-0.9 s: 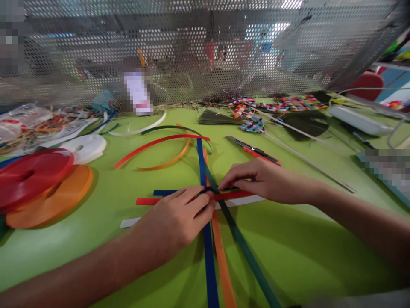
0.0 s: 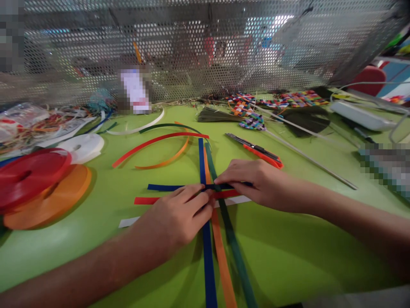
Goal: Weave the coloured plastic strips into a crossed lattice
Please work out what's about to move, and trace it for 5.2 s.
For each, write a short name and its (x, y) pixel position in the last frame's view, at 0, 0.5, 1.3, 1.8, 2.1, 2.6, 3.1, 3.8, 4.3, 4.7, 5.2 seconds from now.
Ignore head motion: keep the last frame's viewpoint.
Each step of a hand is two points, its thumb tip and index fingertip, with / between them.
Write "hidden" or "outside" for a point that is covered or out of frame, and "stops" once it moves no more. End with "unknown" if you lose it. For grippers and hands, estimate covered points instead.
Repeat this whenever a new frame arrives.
left hand: (206, 214)/(210, 207) (206, 215)/(209, 207) (195, 206)/(201, 197) (196, 205)/(196, 208) (198, 208)/(201, 209) (207, 210)/(211, 206) (205, 212)/(212, 205) (161, 167)/(165, 172) unknown
right hand: (231, 183)/(214, 188) (221, 208)/(214, 195) (225, 199)/(217, 193) (226, 199)/(226, 201) (226, 199)/(226, 203) (221, 204)/(218, 199) (222, 202)/(214, 198) (223, 202)/(214, 198) (223, 199)/(214, 196) (223, 199)/(217, 195) (223, 201)/(213, 190)

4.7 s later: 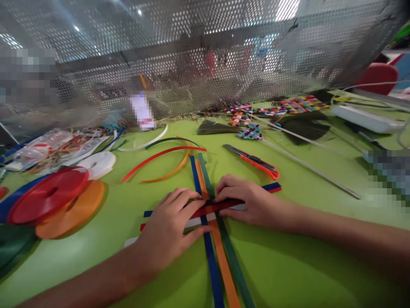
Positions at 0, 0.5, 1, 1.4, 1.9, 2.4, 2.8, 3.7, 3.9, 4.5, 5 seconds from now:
left hand: (209, 224)/(208, 204) (204, 221)/(205, 206) (200, 221)/(206, 215) (201, 221)/(205, 221) (202, 222)/(203, 223) (205, 223)/(208, 213) (207, 222)/(209, 215) (212, 221)/(212, 215) (211, 222)/(212, 213) (209, 226)/(209, 211) (213, 225)/(211, 212)
right hand: (221, 211)/(215, 207) (221, 213)/(211, 203) (224, 211)/(220, 214) (223, 211)/(224, 217) (223, 213)/(226, 218) (221, 215)/(212, 209) (221, 215)/(213, 209) (223, 213)/(213, 209) (223, 213)/(215, 212) (219, 217)/(212, 212) (219, 215)/(211, 212)

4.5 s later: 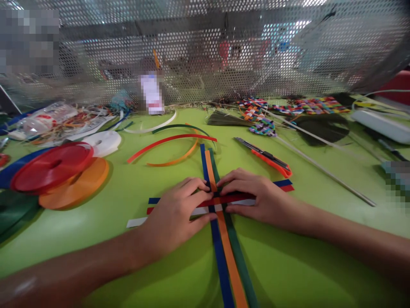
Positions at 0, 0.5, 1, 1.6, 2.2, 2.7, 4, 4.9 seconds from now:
left hand: (213, 214)/(214, 200) (217, 214)/(216, 201) (217, 212)/(220, 204) (218, 213)/(220, 203) (218, 213)/(223, 204) (219, 214)/(222, 203) stops
right hand: (225, 206)/(219, 201) (225, 205)/(218, 201) (225, 205)/(213, 196) (222, 206)/(212, 196) (221, 207)/(217, 197) (221, 189)/(222, 185) (205, 156)/(200, 154) (216, 158)/(205, 147)

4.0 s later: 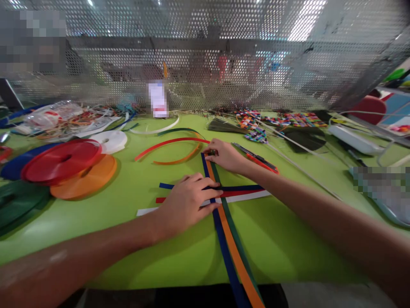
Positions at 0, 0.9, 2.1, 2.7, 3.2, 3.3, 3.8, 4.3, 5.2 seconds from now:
right hand: (206, 157)/(202, 155) (216, 158)/(207, 149) (212, 156)/(206, 155) (214, 153)/(209, 154) (227, 186)/(221, 189) (224, 185)/(218, 188) (223, 186)/(219, 196) (230, 199)/(222, 193) (231, 195)/(225, 198)

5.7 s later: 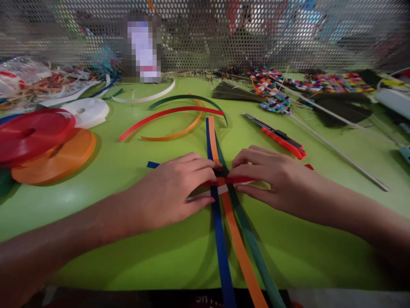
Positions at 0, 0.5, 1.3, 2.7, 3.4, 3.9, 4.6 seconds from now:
left hand: (214, 196)/(220, 185) (211, 194)/(218, 185) (205, 190)/(211, 190) (212, 188)/(215, 177) (208, 186)/(214, 184) (208, 186)/(215, 186) (212, 188)/(217, 187)
right hand: (237, 183)/(229, 185) (238, 179)/(231, 186) (240, 175)/(240, 183) (226, 189)/(220, 173) (237, 181)/(229, 185) (235, 180)/(225, 185) (233, 179)/(225, 186)

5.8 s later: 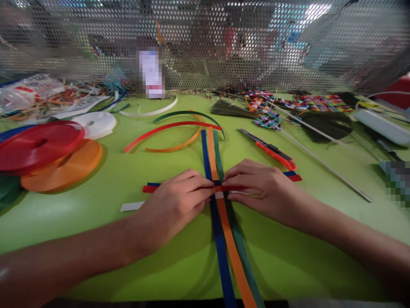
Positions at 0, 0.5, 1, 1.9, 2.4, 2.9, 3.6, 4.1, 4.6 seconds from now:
left hand: (214, 197)/(221, 195) (214, 201)/(216, 201) (215, 203)/(219, 196) (216, 204)/(212, 199) (218, 199)/(215, 192) (226, 202)/(219, 184) (229, 205)/(219, 192) (229, 207)/(219, 185) (228, 206)/(217, 183)
right hand: (229, 191)/(222, 193) (229, 192)/(222, 190) (226, 193)/(218, 186) (224, 199)/(220, 187) (223, 197)/(218, 186) (223, 195)/(216, 180) (223, 195)/(216, 183) (223, 157)/(216, 154) (206, 121)/(209, 118)

